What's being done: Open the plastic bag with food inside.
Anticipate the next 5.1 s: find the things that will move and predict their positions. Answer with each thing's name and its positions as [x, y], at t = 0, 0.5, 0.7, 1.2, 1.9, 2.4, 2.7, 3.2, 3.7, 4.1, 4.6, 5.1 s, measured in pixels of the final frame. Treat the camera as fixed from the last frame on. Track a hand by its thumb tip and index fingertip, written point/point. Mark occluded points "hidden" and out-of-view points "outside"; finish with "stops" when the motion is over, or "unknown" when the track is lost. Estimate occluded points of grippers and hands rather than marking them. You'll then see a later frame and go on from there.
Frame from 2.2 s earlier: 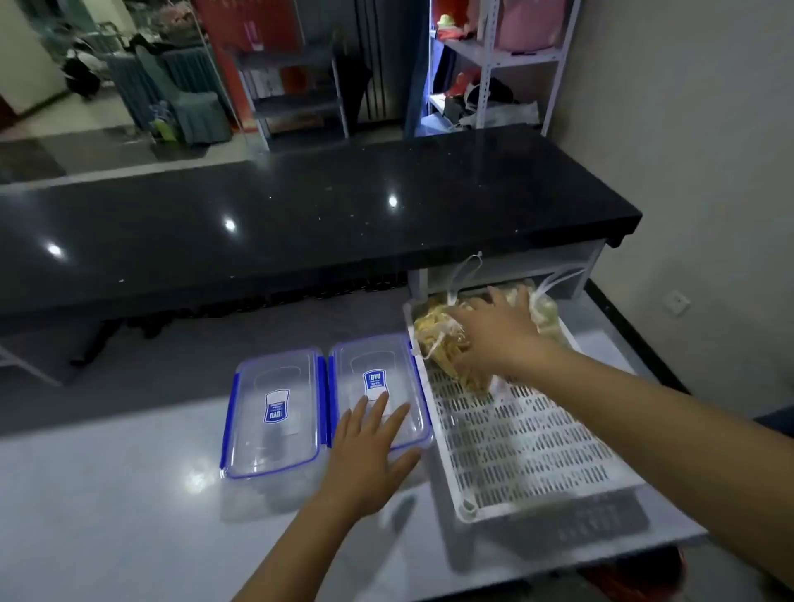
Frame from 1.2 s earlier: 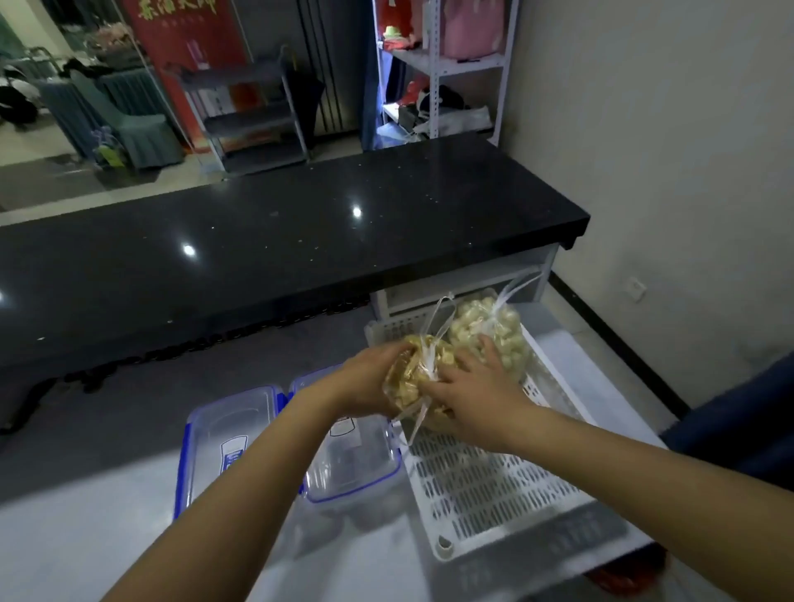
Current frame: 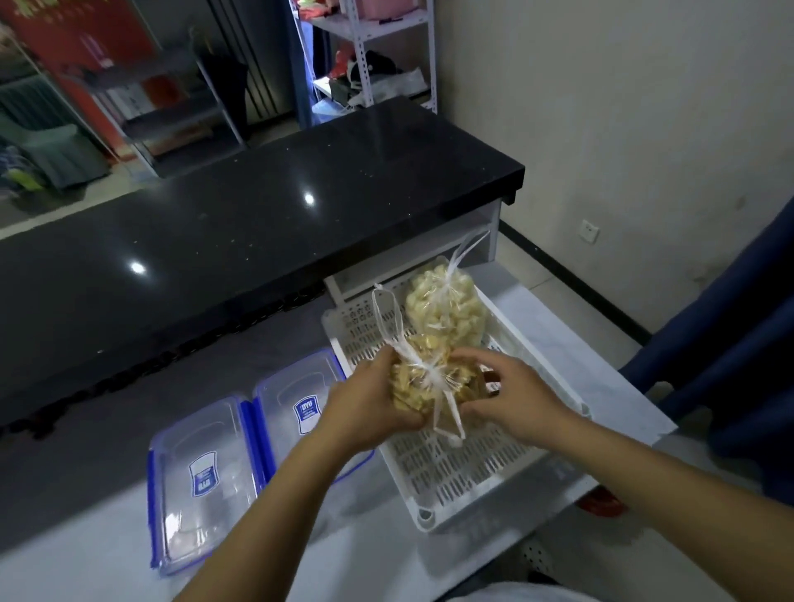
plastic bag of yellow food sticks: [437, 382] [475, 417] [474, 415] [473, 410] [489, 417] [498, 423] [497, 406] [491, 414] [499, 412] [498, 410] [502, 375] [518, 407]
left hand: [431, 422]/[410, 359] [486, 452]/[436, 389] [466, 433]/[450, 392] [486, 409]/[481, 401] [468, 430]/[472, 421] [482, 400]/[489, 381] [482, 385]/[487, 358] [486, 398]/[455, 356] [449, 376]/[450, 351] [421, 384]/[428, 352] [407, 372]/[386, 300] [489, 411]/[426, 337]
right hand: [456, 411]/[446, 354] [528, 426]/[493, 380] [518, 405]/[494, 372] [504, 401]/[494, 398] [545, 380]/[541, 377] [514, 377]/[506, 375] [530, 346]/[524, 345] [537, 374]/[531, 359] [586, 334]/[574, 330] [584, 300]/[586, 314] [669, 211]/[571, 240] [667, 284]/[589, 303]

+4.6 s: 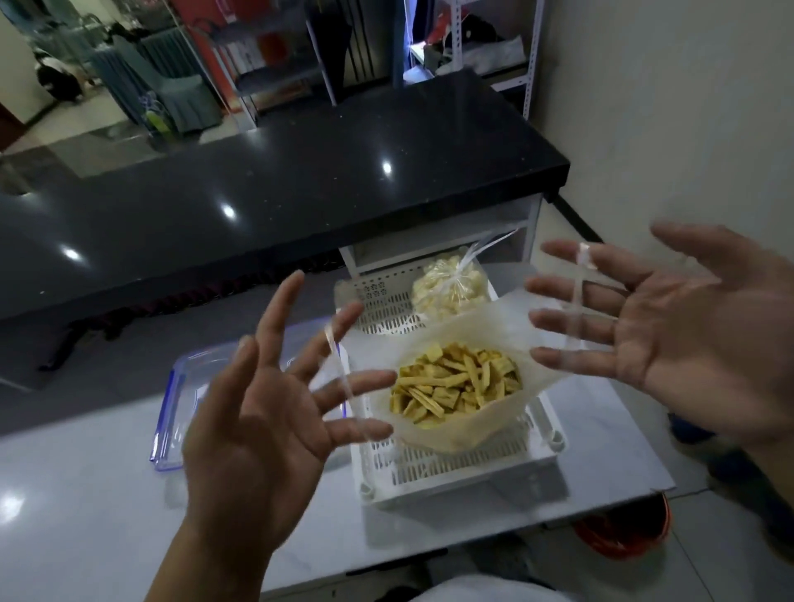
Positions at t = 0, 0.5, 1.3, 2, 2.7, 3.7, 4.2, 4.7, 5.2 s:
plastic bag of yellow food sticks: [454, 379] [474, 415] stops
plastic bag of pale food chunks: [449, 287] [449, 287] [455, 304] [451, 310] [442, 337] [424, 342] [435, 325] [431, 317] [432, 306]
left hand: [273, 349]/[314, 279] [356, 406]/[359, 323] [426, 289]/[432, 263] [445, 274]/[445, 273] [407, 334]/[399, 310] [406, 318]/[408, 308] [343, 280]/[358, 265] [331, 231]/[359, 223] [320, 190]/[360, 196]
right hand: [646, 238]/[540, 252] [649, 322]/[565, 325] [466, 290]/[474, 266] [462, 277]/[461, 279] [468, 304]/[458, 291] [447, 326]/[444, 310] [488, 260]/[490, 258] [499, 189]/[485, 192] [520, 146]/[483, 138]

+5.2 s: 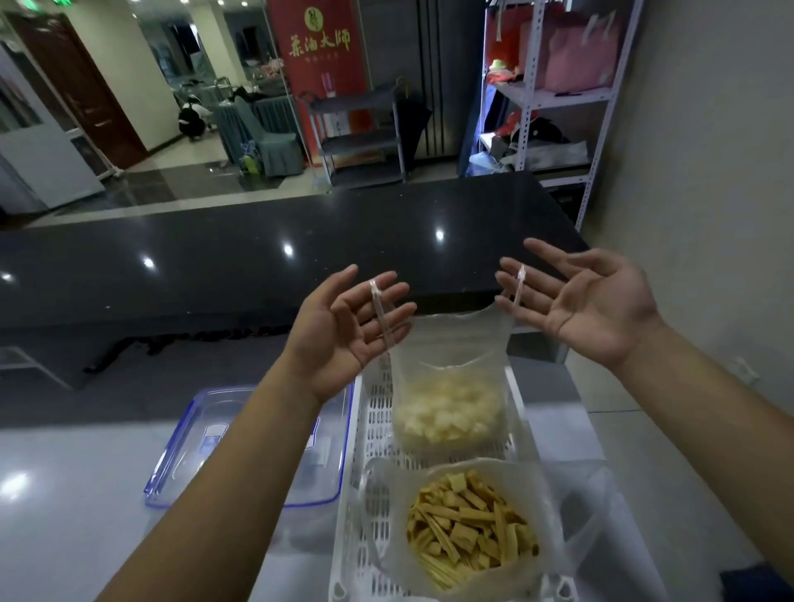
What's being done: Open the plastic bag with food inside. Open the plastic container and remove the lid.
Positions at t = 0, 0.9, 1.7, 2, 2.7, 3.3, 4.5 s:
plastic bag of pale food chunks: [450, 395] [450, 376] [443, 380] stops
clear blue-rimmed lid: [205, 441] [205, 441] [205, 441] [205, 441] [133, 501] [137, 519] [143, 516]
clear container with blue latches: [201, 459] [201, 459] [201, 459] [201, 459] [128, 518] [137, 538] [172, 525]
left hand: [360, 273]/[397, 282] [388, 276]/[403, 287] [197, 536]/[158, 485] [182, 488]/[163, 446] [94, 557]/[103, 504] [60, 549]/[85, 509] outside/[93, 511]
right hand: [560, 264]/[524, 248] [552, 253]/[516, 260] outside/[158, 509] [209, 528]/[236, 458] outside/[120, 530] [148, 559]/[170, 531] outside/[146, 529]

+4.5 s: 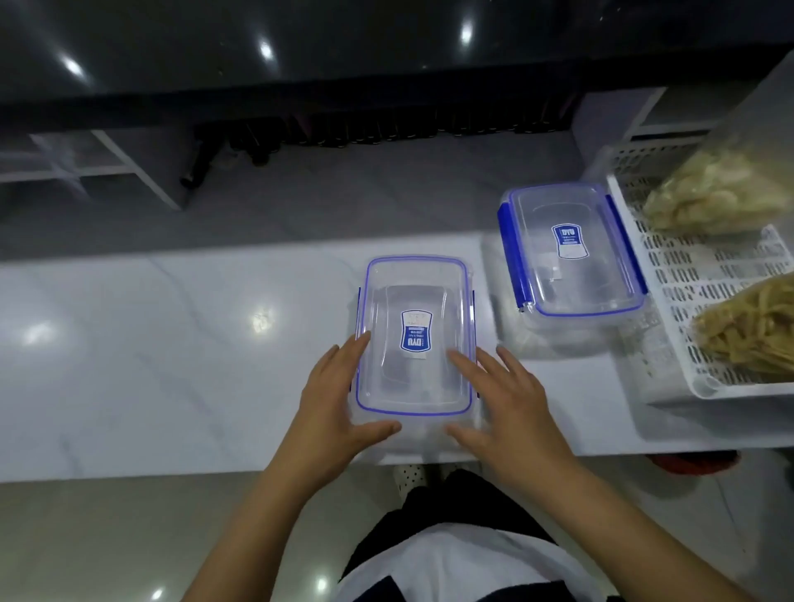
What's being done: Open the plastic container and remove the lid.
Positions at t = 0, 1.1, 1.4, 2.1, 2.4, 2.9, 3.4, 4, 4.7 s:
clear blue-rimmed lid: [416, 334] [75, 345] [74, 352] stops
clear container with blue latches: [416, 351] [416, 351] [416, 351] [416, 351] [416, 351] [368, 300] [329, 266] stops
clear blue-rimmed lid: [569, 245] [569, 245] [569, 245] [569, 245] [569, 245] [569, 245] [569, 245] [552, 258] [476, 343]
clear container with blue latches: [566, 263] [566, 263] [566, 263] [566, 263] [566, 263] [566, 263] [566, 263] [543, 276] [469, 357]
left hand: [399, 424]/[365, 330] [46, 426]/[28, 354] [47, 428]/[32, 363] [131, 392]/[191, 342] [286, 354]/[318, 355] [290, 310]/[316, 319] [254, 268]/[266, 276] [497, 300]/[482, 282] [424, 368]/[419, 332]
right hand: [439, 421]/[450, 344] [79, 433]/[80, 361] [69, 436]/[82, 365] [339, 383]/[389, 349] [470, 384]/[490, 370] [414, 293]/[410, 283] [352, 272]/[372, 247] [523, 309]/[546, 267] [540, 375]/[540, 347]

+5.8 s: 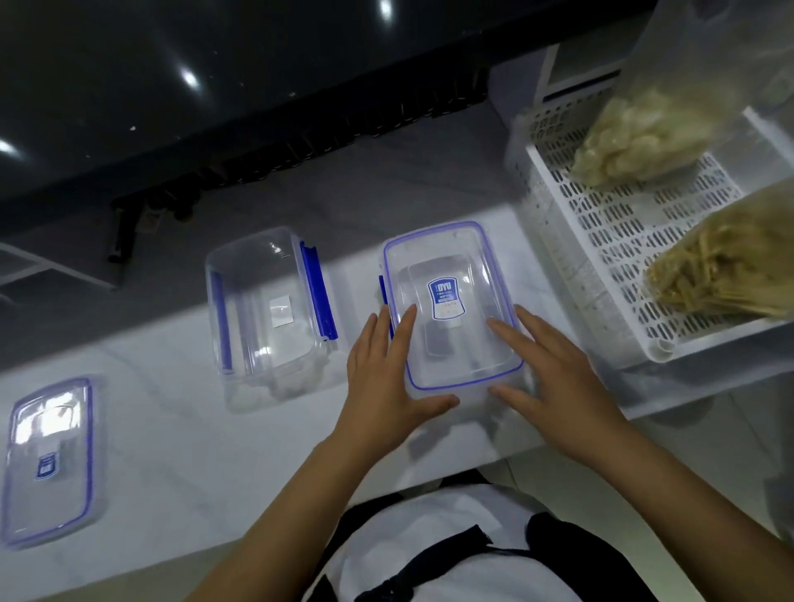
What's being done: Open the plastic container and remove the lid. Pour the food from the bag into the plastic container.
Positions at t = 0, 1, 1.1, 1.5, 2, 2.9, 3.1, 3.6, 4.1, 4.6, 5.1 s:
plastic bag of yellow food sticks: [729, 261] [729, 261] [729, 261] [729, 261] [729, 261] [729, 261] [729, 261] [729, 261] [729, 261] [729, 261] [749, 260]
clear blue-rimmed lid: [447, 302] [107, 408] [54, 436] outside [77, 445] [84, 437] [69, 424] stops
left hand: [462, 394]/[410, 301] [122, 539]/[19, 459] [64, 563]/outside outside [28, 550]/[0, 470] [37, 550]/outside [8, 563]/outside outside outside/[565, 543] outside outside
right hand: [489, 386]/[490, 315] [154, 512]/[106, 444] [104, 539]/[45, 471] outside [60, 536]/[57, 474] [40, 546]/[58, 473] [44, 565]/[77, 487] outside outside outside outside

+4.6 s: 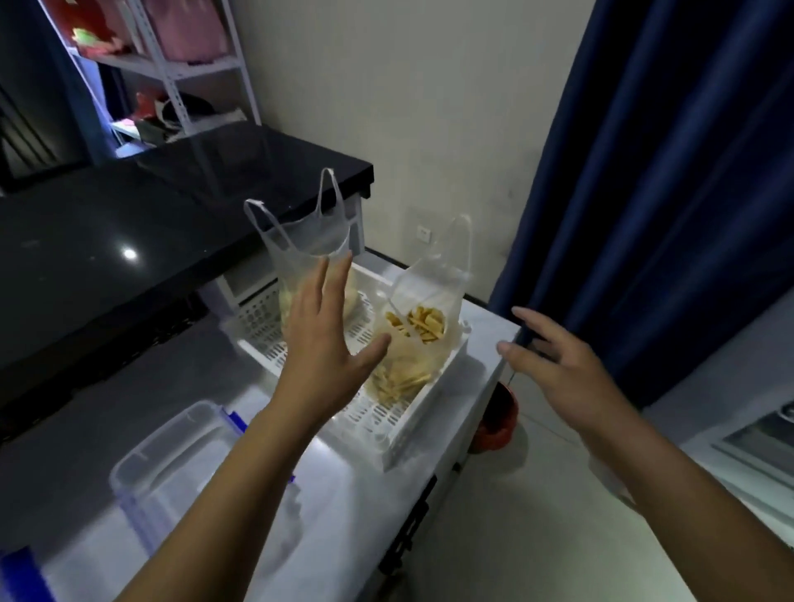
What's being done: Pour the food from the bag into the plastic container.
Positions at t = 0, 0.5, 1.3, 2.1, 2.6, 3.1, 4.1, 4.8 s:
plastic bag of yellow food sticks: [416, 345] [413, 342] [398, 310] [328, 344] [301, 362] [302, 362] [284, 375] [271, 366]
left hand: [388, 338]/[345, 255] [450, 250]/[396, 177] [399, 155]/[325, 95] [99, 314]/outside [91, 457]/outside [96, 461]/outside [94, 495]/[18, 486] [122, 490]/[56, 482]
right hand: [498, 347]/[509, 308] [447, 225]/[448, 228] [463, 289]/[438, 293] [362, 329]/[342, 319] [306, 361]/[298, 326] [302, 358]/[288, 320] [262, 369]/[255, 333] [256, 344]/[233, 310]

